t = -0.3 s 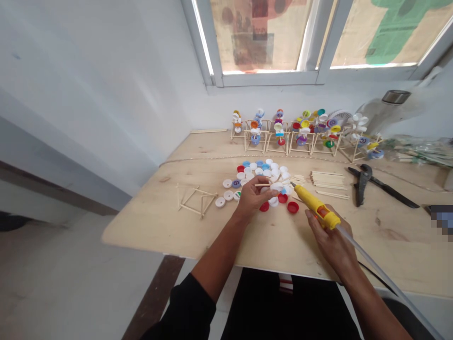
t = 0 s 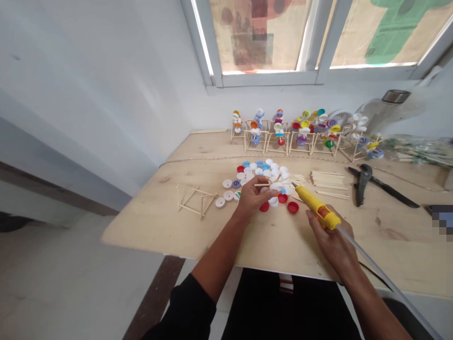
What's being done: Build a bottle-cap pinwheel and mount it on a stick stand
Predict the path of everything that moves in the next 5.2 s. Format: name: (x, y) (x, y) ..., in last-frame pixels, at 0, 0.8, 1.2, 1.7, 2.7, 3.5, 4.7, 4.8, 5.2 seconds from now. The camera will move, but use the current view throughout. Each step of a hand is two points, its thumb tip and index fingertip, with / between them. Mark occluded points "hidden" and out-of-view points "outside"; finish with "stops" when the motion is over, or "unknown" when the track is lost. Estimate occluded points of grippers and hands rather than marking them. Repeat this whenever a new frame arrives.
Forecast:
yellow hot glue gun: (319, 209) (351, 206) (367, 205) (374, 207) (374, 212) stops
red bottle cap: (292, 208) (292, 208) (292, 208) (292, 208) (292, 208) (300, 192) (289, 191) stops
left hand: (280, 193)/(270, 185) (274, 188)/(266, 183) stops

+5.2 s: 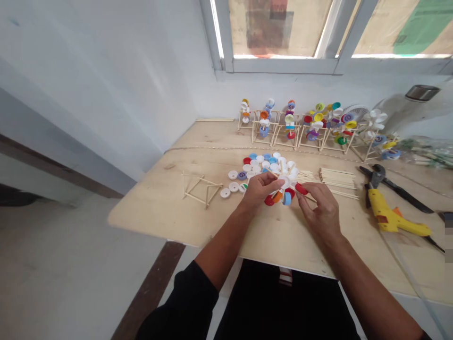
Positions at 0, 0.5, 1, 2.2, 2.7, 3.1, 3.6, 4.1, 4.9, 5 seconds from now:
bottle-cap pinwheel with stick spokes: (283, 182) (283, 183) (284, 184) (295, 192) (288, 188) (269, 171) (257, 165) (254, 164) (266, 171) (270, 173)
red bottle cap: (301, 189) (300, 190) (301, 190) (310, 208) (298, 202) (283, 181) (272, 173) (269, 171) (280, 179) (283, 182)
left hand: (286, 182)/(279, 184) (286, 182)/(280, 184) (286, 182)/(280, 184) (297, 201)/(294, 185) (291, 193)/(284, 185) (266, 171)/(262, 168) (255, 164)/(255, 164) (251, 162)/(253, 163) (265, 169)/(262, 166) (269, 172)/(265, 168)
right hand: (300, 196)/(295, 189) (299, 196)/(295, 192) (298, 198)/(297, 189) (305, 195)/(306, 194) (304, 195)/(302, 188) (310, 190)/(308, 188) (307, 193)/(303, 189) (276, 182)/(274, 175) (300, 202)/(296, 196) (301, 206)/(297, 201)

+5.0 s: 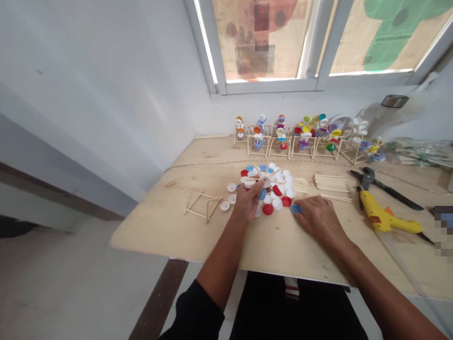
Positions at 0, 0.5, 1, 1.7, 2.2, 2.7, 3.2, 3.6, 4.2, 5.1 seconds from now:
yellow hot glue gun: (379, 215) (379, 212) (376, 213) (337, 205) (321, 205) (320, 205) (320, 205) (320, 205) (322, 205) (364, 202)
bottle-cap pinwheel with stick spokes: (265, 183) (272, 189) stops
red bottle cap: (277, 191) (284, 194) (287, 193) stops
left hand: (264, 182)/(261, 178) (271, 188)/(265, 182) (274, 191)/(266, 185) (277, 190)/(269, 184) (281, 193)/(272, 188) (281, 196)/(272, 189) (282, 195)/(272, 189) (282, 196)/(272, 189) (281, 196)/(272, 188) (277, 191)/(268, 185)
right hand: (298, 212)/(294, 208) (378, 212)/(373, 203) (388, 222)/(379, 208) (325, 211)/(323, 207) (311, 213)/(313, 215) (310, 212)/(315, 218) (311, 211)/(316, 217) (311, 212)/(316, 216) (312, 212)/(317, 215) (358, 212)/(357, 206)

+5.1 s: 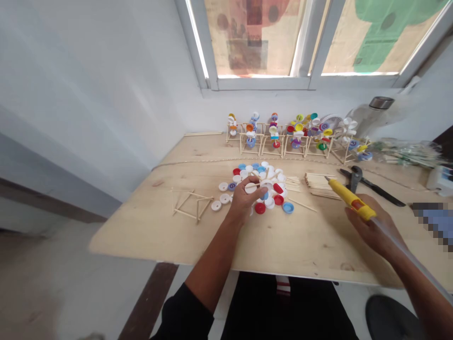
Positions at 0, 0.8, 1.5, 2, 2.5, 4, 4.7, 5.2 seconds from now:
yellow hot glue gun: (353, 200) (363, 208) stops
red bottle cap: (277, 189) (277, 188) (276, 189) (277, 193) (277, 196) (278, 202) stops
blue bottle cap: (287, 207) (287, 207) (287, 207) (298, 184) (285, 185) (283, 193) stops
right hand: (347, 209)/(347, 204) (375, 218)/(369, 204) (286, 211)/(288, 204) (299, 189)/(301, 181) (289, 189)/(287, 187) (285, 198)/(281, 194) stops

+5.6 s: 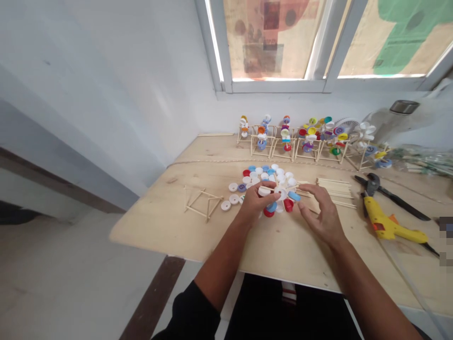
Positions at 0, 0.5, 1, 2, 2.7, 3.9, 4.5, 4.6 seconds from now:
bottle-cap pinwheel with stick spokes: (282, 194) (287, 204) (292, 197) (269, 184) (267, 182) (272, 187) (281, 193) (282, 194)
red bottle cap: (288, 205) (293, 221) (292, 211) (273, 196) (271, 195) (276, 199) (279, 207) (280, 209)
blue bottle cap: (294, 196) (299, 202) (305, 208) (283, 190) (281, 188) (286, 193) (291, 204) (292, 206)
white bottle cap: hidden hidden hidden hidden (282, 205) (297, 194) (304, 193) (299, 196)
left hand: (282, 197)/(276, 188) (292, 213)/(290, 195) (294, 208)/(291, 191) (270, 188)/(266, 183) (267, 185)/(264, 180) (273, 190)/(269, 185) (284, 199)/(278, 194) (285, 200)/(280, 194)
right hand: (298, 204)/(298, 190) (294, 207)/(293, 196) (298, 198)/(302, 187) (281, 211)/(279, 206) (282, 208)/(282, 209) (297, 200)/(297, 201) (305, 195)/(302, 198) (303, 196)/(300, 199)

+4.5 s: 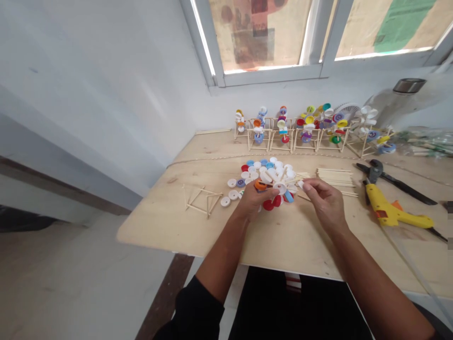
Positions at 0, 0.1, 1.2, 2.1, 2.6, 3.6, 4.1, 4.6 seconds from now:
yellow hot glue gun: (385, 209) (385, 209) (385, 209) (385, 209) (385, 209) (386, 209) (382, 206) (354, 209)
white bottle cap: (301, 184) (296, 188) (295, 190) (296, 188) (297, 188) (292, 208) stops
left hand: (281, 192)/(275, 187) (282, 193)/(277, 187) (280, 190)/(276, 185) (281, 189)/(280, 185) (278, 188)/(275, 183) (275, 187)/(272, 179) stops
right hand: (303, 186)/(300, 190) (301, 187)/(298, 191) (293, 195)/(291, 191) (295, 193)/(293, 189) (296, 192)/(294, 189) (391, 219)/(386, 207) (391, 220)/(387, 205) (333, 217)/(325, 210)

